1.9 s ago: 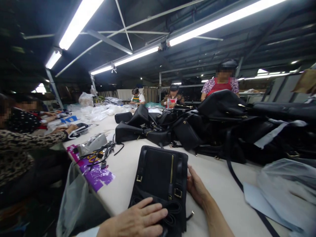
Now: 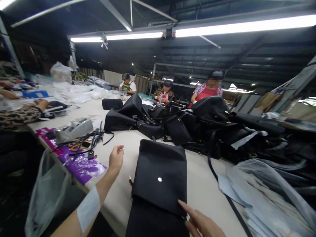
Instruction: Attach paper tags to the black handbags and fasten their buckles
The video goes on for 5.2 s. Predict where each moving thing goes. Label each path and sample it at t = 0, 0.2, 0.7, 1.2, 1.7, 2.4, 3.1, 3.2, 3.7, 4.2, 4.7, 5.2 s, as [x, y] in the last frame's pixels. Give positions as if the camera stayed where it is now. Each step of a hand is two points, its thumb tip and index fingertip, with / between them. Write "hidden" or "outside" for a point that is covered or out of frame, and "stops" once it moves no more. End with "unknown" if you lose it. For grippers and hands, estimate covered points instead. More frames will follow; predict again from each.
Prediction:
black handbag with gold buckle: [156, 183] [159, 185] [157, 181] [159, 180] [159, 180] [161, 180] [161, 180] [163, 180] [160, 182] stops
left hand: [129, 148]/[130, 145] [146, 170]/[150, 160] [149, 174]/[156, 176] [152, 173]/[157, 177] [151, 175]/[158, 179] [151, 174]/[156, 174] [159, 169]/[159, 175] [158, 158]/[160, 163] [62, 198]/[86, 175] [119, 187]/[133, 178] [121, 194]/[121, 194] [122, 176]/[122, 192]

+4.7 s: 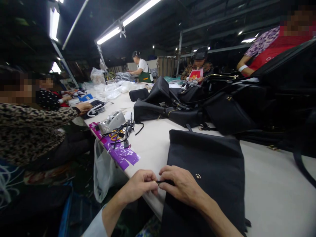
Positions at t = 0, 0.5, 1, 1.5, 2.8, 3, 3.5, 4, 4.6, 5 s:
black handbag with gold buckle: [202, 182] [203, 182] [204, 183] [204, 183] [207, 184] [207, 184] [206, 185] [206, 185] [203, 184] [204, 192]
left hand: [156, 188]/[157, 188] [155, 171]/[157, 186] [160, 177]/[160, 189] [160, 183]/[162, 189] [162, 181]/[170, 181] [163, 181]/[169, 182] [160, 177]/[170, 175] [132, 170]/[136, 162] [131, 175]/[133, 184] [108, 190]/[113, 184]
right hand: [161, 185]/[161, 188] [164, 180]/[170, 189] [163, 186]/[166, 193] [161, 188]/[164, 192] [169, 178]/[175, 187] [169, 179]/[175, 187] [169, 179]/[174, 187] [168, 179]/[173, 188] [166, 182]/[170, 191] [176, 180]/[167, 177]

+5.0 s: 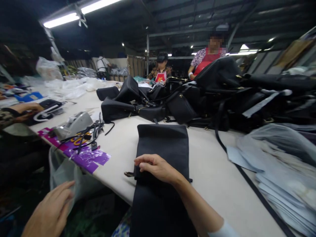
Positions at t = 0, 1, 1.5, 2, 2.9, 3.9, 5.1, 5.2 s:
black handbag with gold buckle: [162, 168] [162, 170] [160, 166] [159, 160] [164, 160] [165, 162] stops
left hand: [72, 198]/[79, 191] outside/[167, 235] [150, 197]/[159, 192] [150, 165]/[150, 164] [164, 160]/[157, 166] [160, 167]/[155, 167] [160, 168]/[160, 166] [159, 169]/[161, 165]
right hand: [141, 165]/[135, 165] [188, 197]/[189, 178] [191, 185]/[185, 175] [155, 155]/[151, 148] [162, 161]/[156, 145] [161, 161]/[154, 147] stops

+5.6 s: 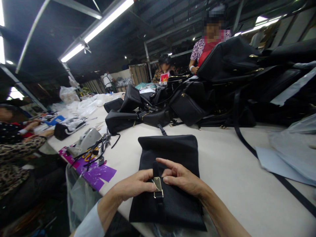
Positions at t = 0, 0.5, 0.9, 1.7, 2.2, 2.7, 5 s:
black handbag with gold buckle: [168, 181] [169, 181] [168, 180] [167, 177] [160, 176] [154, 136] [166, 180]
left hand: [159, 190]/[162, 184] [151, 178]/[164, 174] [154, 178]/[155, 185] [91, 231]/[92, 236] [134, 225]/[144, 216] [134, 188]/[140, 197] [173, 135]/[167, 128]
right hand: [163, 181]/[156, 160] [164, 179]/[156, 159] [163, 180]/[156, 160] [165, 178]/[159, 158] [168, 159]/[161, 132] [157, 86]/[163, 56] [160, 121]/[144, 123]

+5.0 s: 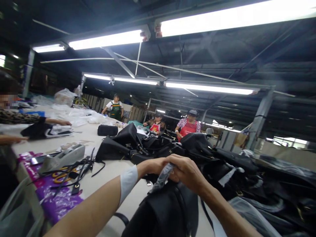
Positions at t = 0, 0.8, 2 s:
left hand: [174, 180]/[171, 174] [154, 236]/[157, 185] [152, 212]/[166, 202]
right hand: [171, 168]/[161, 165] [175, 180]/[166, 176] [183, 183]/[182, 178]

